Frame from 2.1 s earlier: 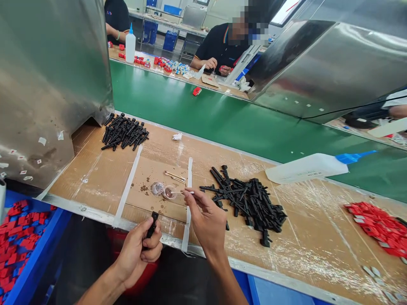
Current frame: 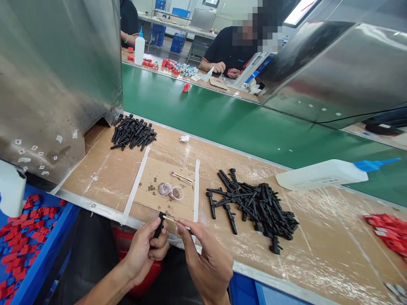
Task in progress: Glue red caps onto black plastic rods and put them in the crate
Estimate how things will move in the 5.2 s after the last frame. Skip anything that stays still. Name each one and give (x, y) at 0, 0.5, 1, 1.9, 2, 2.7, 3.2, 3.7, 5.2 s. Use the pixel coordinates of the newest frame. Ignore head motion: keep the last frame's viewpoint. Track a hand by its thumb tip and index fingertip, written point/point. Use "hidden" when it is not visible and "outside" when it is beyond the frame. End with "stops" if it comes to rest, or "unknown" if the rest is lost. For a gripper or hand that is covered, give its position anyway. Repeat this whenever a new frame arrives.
black plastic rod: (159, 225) (159, 226) (158, 225) (164, 285) (157, 297) (165, 296) (146, 304) outside outside
cotton swab: (177, 222) (177, 222) (176, 221) (181, 192) stops
red and blue cap: hidden hidden hidden hidden hidden hidden (80, 275) (155, 269) (173, 282)
left hand: (160, 217)/(165, 232) (160, 218)/(165, 233) (159, 217)/(164, 233) (164, 289)/outside (158, 298)/outside (45, 222)/(45, 219) (79, 281)/(86, 257) (154, 277)/(152, 253) (172, 291)/(170, 267)
right hand: (182, 227)/(178, 221) (182, 228)/(177, 221) (183, 228)/(179, 221) (171, 274)/(161, 254) (168, 281)/(160, 261) (177, 288)/(172, 270) (159, 294)/(156, 273) (178, 298)/(175, 282) (174, 302)/(180, 292)

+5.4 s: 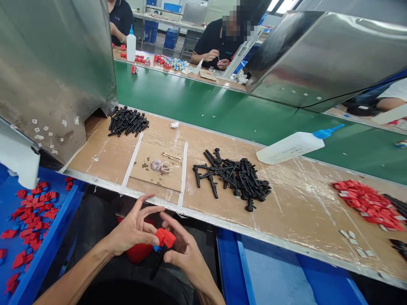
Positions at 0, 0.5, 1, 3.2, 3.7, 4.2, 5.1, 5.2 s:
black plastic rod: (158, 261) (165, 244) (172, 241) hidden hidden hidden hidden hidden
red and blue cap: (165, 239) (180, 240) (181, 233) hidden hidden hidden hidden hidden
black plastic rod: (197, 176) (197, 176) (197, 176) (197, 176) (197, 176) (153, 244) (148, 196) (146, 197)
left hand: (161, 242)/(155, 194) (167, 251)/(176, 227) (170, 238)/(180, 247) unknown
right hand: (165, 257)/(162, 216) (174, 262)/(176, 226) (182, 243)/(181, 217) (232, 238)/(228, 229) (195, 194)/(196, 192) (203, 186)/(203, 187) (173, 166)/(173, 164) (169, 165)/(169, 163)

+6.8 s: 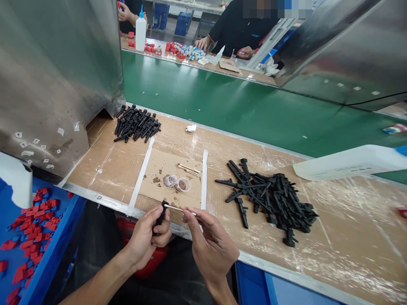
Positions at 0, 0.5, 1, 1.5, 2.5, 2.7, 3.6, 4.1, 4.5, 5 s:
cotton swab: (180, 210) (196, 187) (202, 189) (202, 189) (192, 187) (189, 184) (193, 185) (194, 186) (192, 183) (197, 191)
black plastic rod: (161, 215) (150, 208) (126, 131) hidden hidden hidden hidden hidden hidden hidden
black plastic rod: (242, 213) (242, 213) (242, 213) (258, 212) (161, 209) stops
left hand: (162, 206)/(169, 218) (153, 200)/(161, 212) (141, 133)/(140, 132) (170, 190)/(168, 177) (163, 202)/(170, 213) stops
right hand: (187, 217)/(187, 210) (204, 193)/(205, 188) (214, 200)/(216, 190) (266, 224)/(255, 217) (195, 188)/(192, 183) (187, 185)/(185, 181) (196, 189)/(196, 183) (197, 189)/(196, 184) (196, 185)/(194, 181) (205, 196)/(209, 192)

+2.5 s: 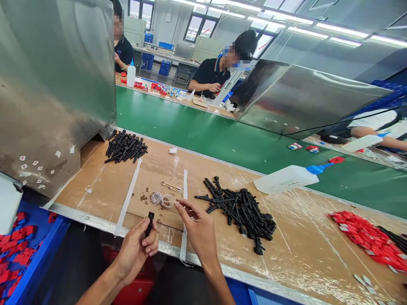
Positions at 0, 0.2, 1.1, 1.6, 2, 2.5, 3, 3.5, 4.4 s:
cotton swab: (174, 202) (171, 200) (175, 201) (176, 202) (175, 200) (179, 207) (168, 218) (166, 219) (166, 221)
right hand: (177, 203)/(175, 200) (170, 200)/(169, 198) (178, 204)/(178, 199) (178, 204)/(178, 200) (177, 201)/(176, 198) (185, 210)/(188, 207) (171, 223)/(171, 217) (170, 223)/(169, 217) (169, 227)/(167, 220)

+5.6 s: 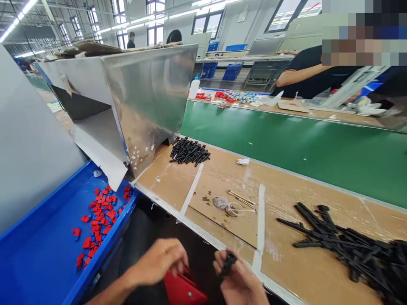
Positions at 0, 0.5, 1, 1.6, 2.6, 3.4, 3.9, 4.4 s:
black plastic rod: (227, 264) (227, 271) (227, 279) (261, 293) (223, 270) (228, 289) (254, 304) outside
red and blue cap: hidden hidden (115, 206) (223, 250) hidden (242, 284) (278, 304) outside
left hand: (183, 242)/(185, 263) (117, 187)/(115, 187) (121, 204)/(119, 203) (225, 243)/(228, 243) unknown

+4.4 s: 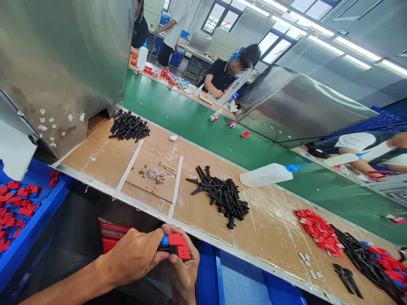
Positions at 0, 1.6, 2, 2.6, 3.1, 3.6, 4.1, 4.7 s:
cotton swab: (167, 177) (167, 177) (167, 177) (167, 177) (167, 177) (170, 173) (174, 178) (165, 188)
black plastic rod: (164, 248) (228, 259) (228, 266) hidden hidden hidden hidden hidden
red and blue cap: (177, 245) (226, 248) (226, 255) (226, 255) (226, 255) hidden hidden hidden
black plastic rod: hidden hidden hidden (248, 236) (155, 220) (151, 194) (149, 189) (149, 189)
right hand: (172, 256)/(171, 230) (233, 250)/(235, 249) (252, 257)/(256, 258) (245, 236)/(243, 238) (177, 210)/(173, 205) (171, 173)/(169, 171) (179, 178)/(179, 177) (168, 190)/(169, 184)

